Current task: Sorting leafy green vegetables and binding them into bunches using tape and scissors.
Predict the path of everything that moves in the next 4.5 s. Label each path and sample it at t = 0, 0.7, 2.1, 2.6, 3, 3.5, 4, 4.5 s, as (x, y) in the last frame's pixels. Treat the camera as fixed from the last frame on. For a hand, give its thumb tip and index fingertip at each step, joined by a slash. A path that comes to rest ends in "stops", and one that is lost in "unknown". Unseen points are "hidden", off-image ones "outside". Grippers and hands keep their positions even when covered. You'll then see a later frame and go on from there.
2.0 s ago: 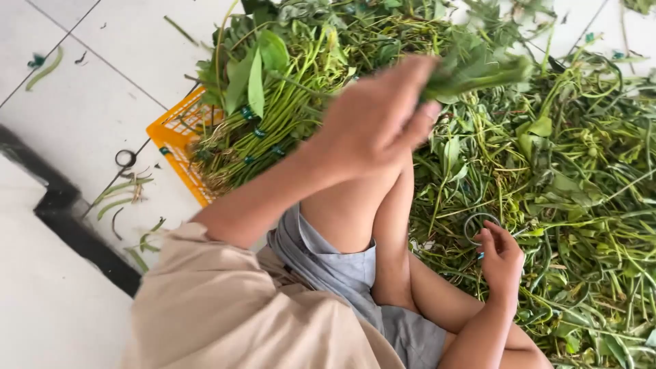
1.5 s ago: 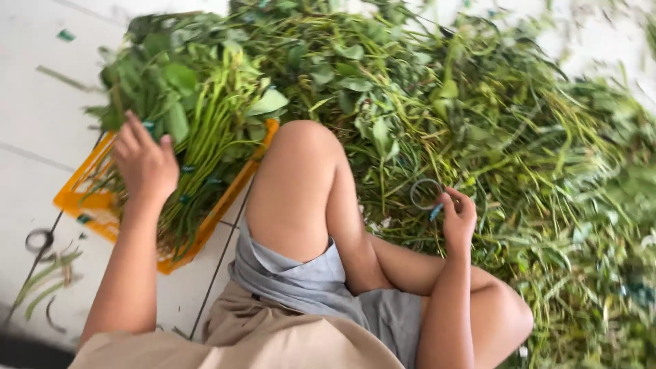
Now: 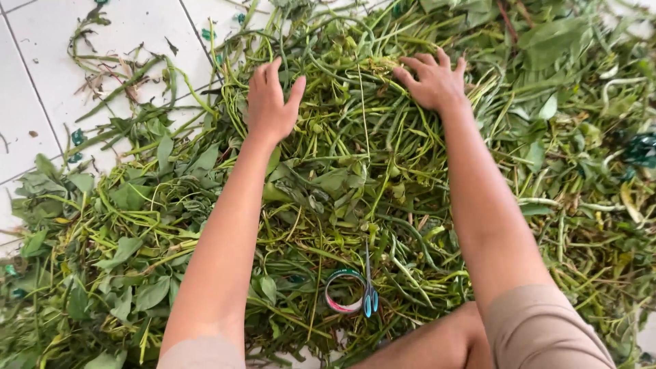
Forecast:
roll of green printed tape: (345, 291) (345, 291) hidden hidden hidden hidden (294, 350) (299, 329)
blue-handled scissors: (369, 289) (369, 289) hidden hidden hidden (374, 341) outside outside
left hand: (302, 77)/(279, 58) (370, 104)/(345, 85) (342, 292)/(331, 250) (341, 364)/(335, 310) (313, 306)/(292, 305) (318, 314)/(294, 289) (276, 329)/(271, 323) (276, 324)/(277, 296)
right hand: (394, 66)/(402, 56) (374, 213)/(389, 203) (384, 180)/(396, 170) (448, 220)/(462, 211) (350, 324)/(366, 310) (370, 344)/(380, 334) outside outside

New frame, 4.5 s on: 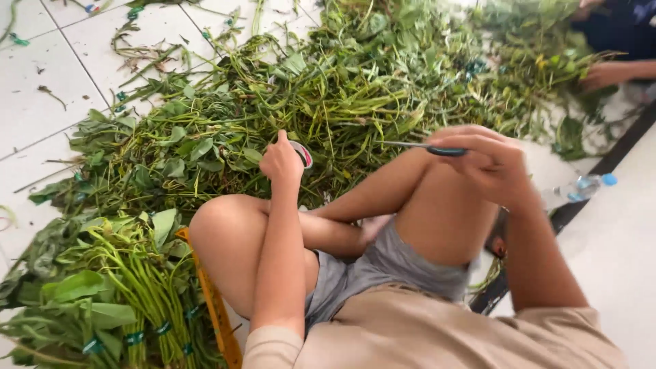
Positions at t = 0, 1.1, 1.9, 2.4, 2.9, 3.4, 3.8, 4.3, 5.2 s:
roll of green printed tape: (299, 156) (301, 155) (296, 178) (301, 172) stops
blue-handled scissors: (425, 148) (469, 147) (340, 155) (336, 171) (343, 174) stops
left hand: (283, 149)/(282, 136) (298, 142)/(291, 141) (294, 166)/(289, 165) (314, 181)/(307, 176) (301, 271)/(290, 267) (269, 210)/(259, 217) (276, 210)/(257, 218) (300, 170)/(294, 177) (330, 164)/(337, 178)
right hand: (438, 153)/(431, 144) (493, 152)/(482, 148) (345, 161)/(340, 160) (335, 192)/(334, 184) (349, 188)/(352, 186) (400, 277)/(393, 252) (428, 237)/(434, 219) (388, 134)/(393, 127) (334, 158)/(341, 156)

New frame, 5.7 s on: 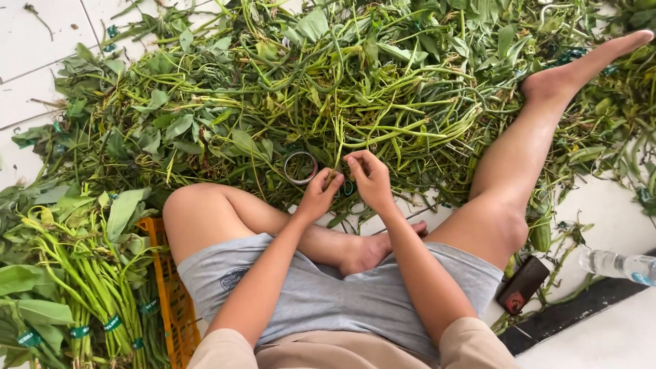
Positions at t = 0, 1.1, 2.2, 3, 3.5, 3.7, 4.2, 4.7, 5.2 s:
bunch of long green stems: (337, 156) (315, 134) (305, 157) (334, 175) (340, 169) (340, 157) (328, 154) (316, 124) (308, 157)
left hand: (340, 177)/(341, 183) (317, 143)/(322, 156) (311, 168)/(319, 166) (337, 190)/(346, 186) (338, 185)/(348, 179) (336, 182)/(345, 171) (338, 177)/(339, 167) (328, 139)/(333, 121) (321, 176)/(327, 173)
right hand: (350, 160)/(345, 159) (344, 174)/(340, 179) (389, 147)/(394, 146) (369, 178)/(368, 177) (345, 181)/(345, 181) (365, 170)/(350, 171) (339, 196)/(340, 173) (391, 142)/(399, 121) (382, 153)/(385, 151)

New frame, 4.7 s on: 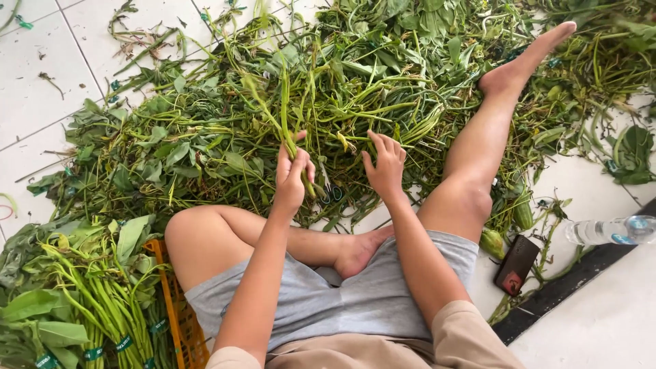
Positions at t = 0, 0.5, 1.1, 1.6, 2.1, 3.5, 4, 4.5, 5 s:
bunch of long green stems: (290, 138) (293, 173) (313, 171) (324, 169) (332, 156) (303, 45) (316, 110) (324, 116) (318, 111)
left hand: (302, 151)/(305, 135) (307, 190)/(312, 187) (324, 189)/(328, 187) (324, 185)/(328, 194) (342, 164)/(342, 180) (316, 56)/(330, 54) (322, 118)/(330, 119) (334, 136)/(338, 135) (326, 126)/(329, 125)
right hand: (365, 150)/(369, 131) (358, 162)/(361, 160) (323, 190)/(325, 186) (341, 200)/(339, 186) (577, 162)/(600, 134) (359, 171)/(354, 160) (387, 122)/(381, 98) (333, 171)/(337, 134) (368, 140)/(376, 137)

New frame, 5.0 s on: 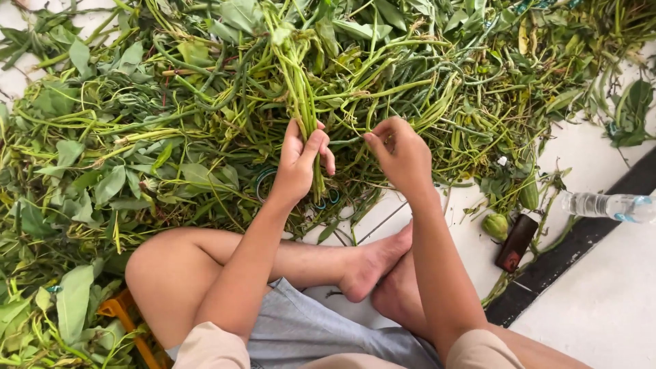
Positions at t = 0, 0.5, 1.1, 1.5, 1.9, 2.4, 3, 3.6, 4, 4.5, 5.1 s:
bunch of long green stems: (305, 111) (313, 117) (331, 125) (311, 119) (317, 124) (337, 137) (282, 117) (250, 111) (249, 110) (283, 112) (208, 97)
left hand: (319, 131)/(321, 127) (328, 139)/(330, 134) (330, 141)/(339, 141) (322, 138)/(334, 143) (319, 136)/(332, 145) (347, 160)/(353, 163) (302, 149)/(313, 142) (263, 121)/(276, 112) (268, 122)/(275, 105) (300, 127)/(303, 111) (237, 106)/(224, 77)
right hand: (367, 140)/(377, 136) (380, 132)/(383, 130) (379, 138)/(381, 130) (390, 149)/(390, 143) (405, 161)/(402, 155) (351, 148)/(350, 125) (353, 147)/(353, 125) (336, 156)/(335, 137) (458, 130)/(431, 96) (302, 189)/(299, 146) (310, 189)/(302, 180)

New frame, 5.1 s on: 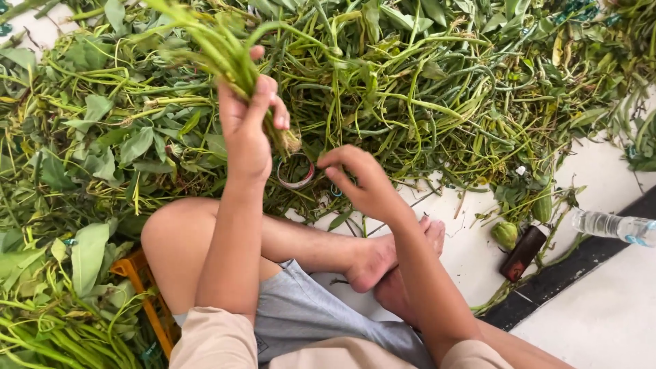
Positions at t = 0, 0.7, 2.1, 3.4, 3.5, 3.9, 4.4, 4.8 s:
roll of green printed tape: (296, 171) (318, 159) (385, 134) (397, 128) (396, 131) (380, 140) (378, 134) (387, 128)
bunch of long green stems: (238, 70) (256, 73) (344, 108) (349, 111) (345, 110) (332, 104) (332, 110) (340, 121)
left hand: (266, 82)/(255, 51) (269, 87)/(279, 55) (356, 135)/(362, 115) (357, 138)/(366, 117) (356, 136)/(365, 117) (346, 130)/(349, 108) (348, 135)/(355, 125) (364, 147)/(362, 136)
right hand: (329, 175)/(322, 165) (322, 177)/(324, 170) (405, 144)/(381, 132) (413, 145)/(394, 132) (411, 146)/(391, 136) (392, 158)/(371, 159) (388, 155)/(370, 159) (376, 143)/(372, 168)

